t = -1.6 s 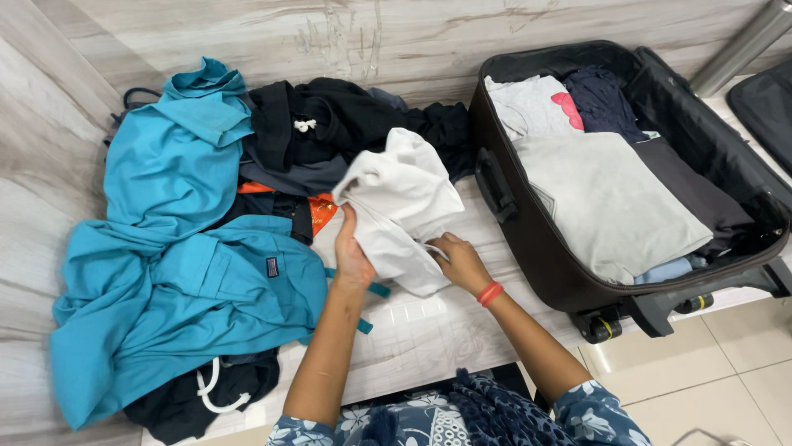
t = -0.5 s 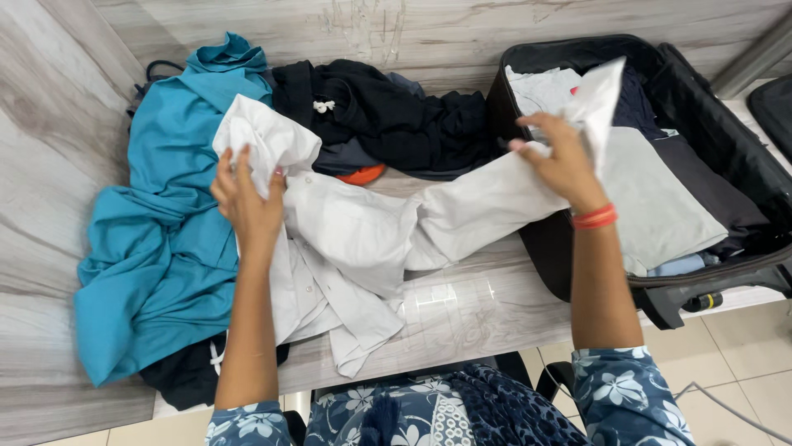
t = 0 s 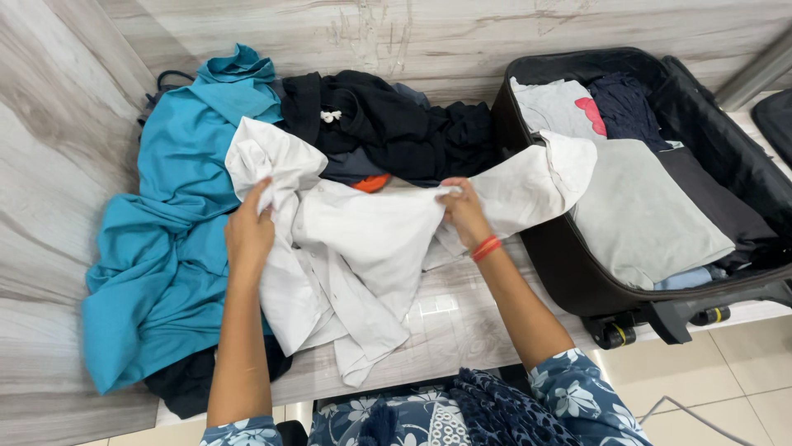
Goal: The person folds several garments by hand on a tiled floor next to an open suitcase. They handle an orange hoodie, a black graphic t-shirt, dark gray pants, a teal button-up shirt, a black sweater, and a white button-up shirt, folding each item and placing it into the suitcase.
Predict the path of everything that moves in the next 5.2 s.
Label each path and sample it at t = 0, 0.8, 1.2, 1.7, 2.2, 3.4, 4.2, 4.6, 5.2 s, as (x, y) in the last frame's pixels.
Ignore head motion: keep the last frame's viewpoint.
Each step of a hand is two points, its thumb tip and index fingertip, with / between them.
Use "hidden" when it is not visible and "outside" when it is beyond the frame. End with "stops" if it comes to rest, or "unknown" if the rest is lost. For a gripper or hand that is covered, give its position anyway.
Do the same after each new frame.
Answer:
white button-up shirt: (361, 233) (409, 197) (409, 222) (414, 230) (420, 224) (412, 235) (412, 238) (414, 239) (416, 227)
left hand: (266, 204)/(258, 173) (282, 273)/(293, 254) (392, 214)/(395, 202) (395, 242)/(379, 237) (418, 190)/(417, 161) (403, 184)/(400, 197) (403, 184)/(404, 193) (411, 187)/(409, 196) (398, 181)/(395, 176)
right hand: (438, 196)/(443, 181) (537, 218)/(517, 209) (416, 211)/(424, 188) (437, 192)/(438, 202) (430, 184)/(427, 186) (408, 195)/(409, 197) (415, 197)/(411, 196) (421, 191)/(415, 197) (436, 174)/(438, 175)

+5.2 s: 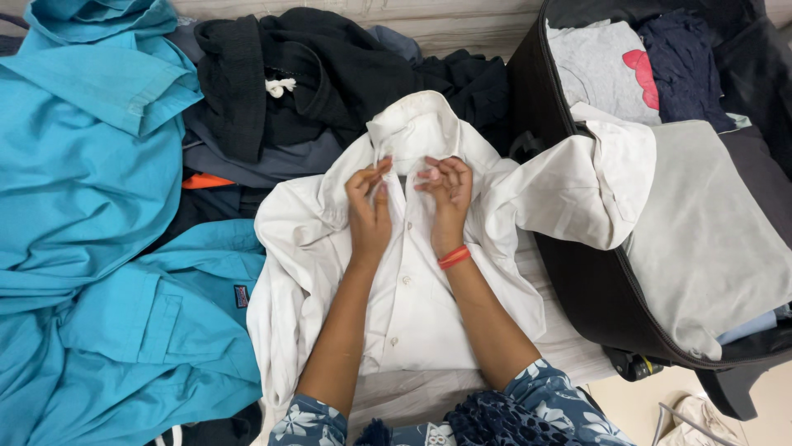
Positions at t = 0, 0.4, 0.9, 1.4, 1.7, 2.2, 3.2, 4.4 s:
white button-up shirt: (406, 248) (403, 247) (396, 236) (393, 235) (392, 233) (393, 233) (403, 221) (392, 225)
left hand: (381, 184)/(377, 174) (397, 191)/(389, 183) (396, 194)/(386, 187) (382, 185)/(380, 188) (391, 191)/(385, 184) (375, 184)/(373, 183) (386, 192)/(374, 181) (387, 186)/(382, 188)
right hand: (435, 169)/(436, 168) (405, 203)/(412, 219) (411, 181)/(410, 187) (413, 179)/(409, 188) (408, 179)/(405, 186) (390, 192)/(393, 198) (432, 167)/(433, 172) (399, 188)/(399, 186)

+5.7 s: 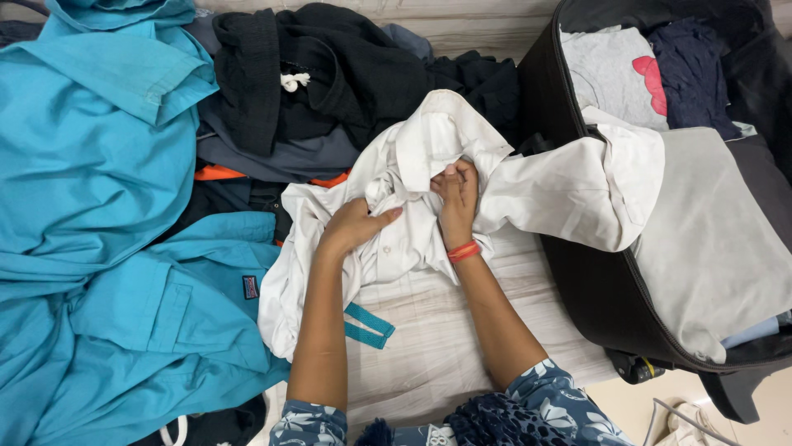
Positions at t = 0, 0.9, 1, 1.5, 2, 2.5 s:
left hand: (402, 213)/(375, 224) (386, 192)/(391, 199) (384, 187)/(387, 196) (390, 184)/(394, 187) (355, 169)/(368, 177) (392, 191)/(377, 209)
right hand: (451, 163)/(450, 162) (395, 195)/(391, 200) (397, 198)/(391, 197) (402, 191)/(395, 190) (408, 190)/(404, 192) (465, 168)/(459, 174)

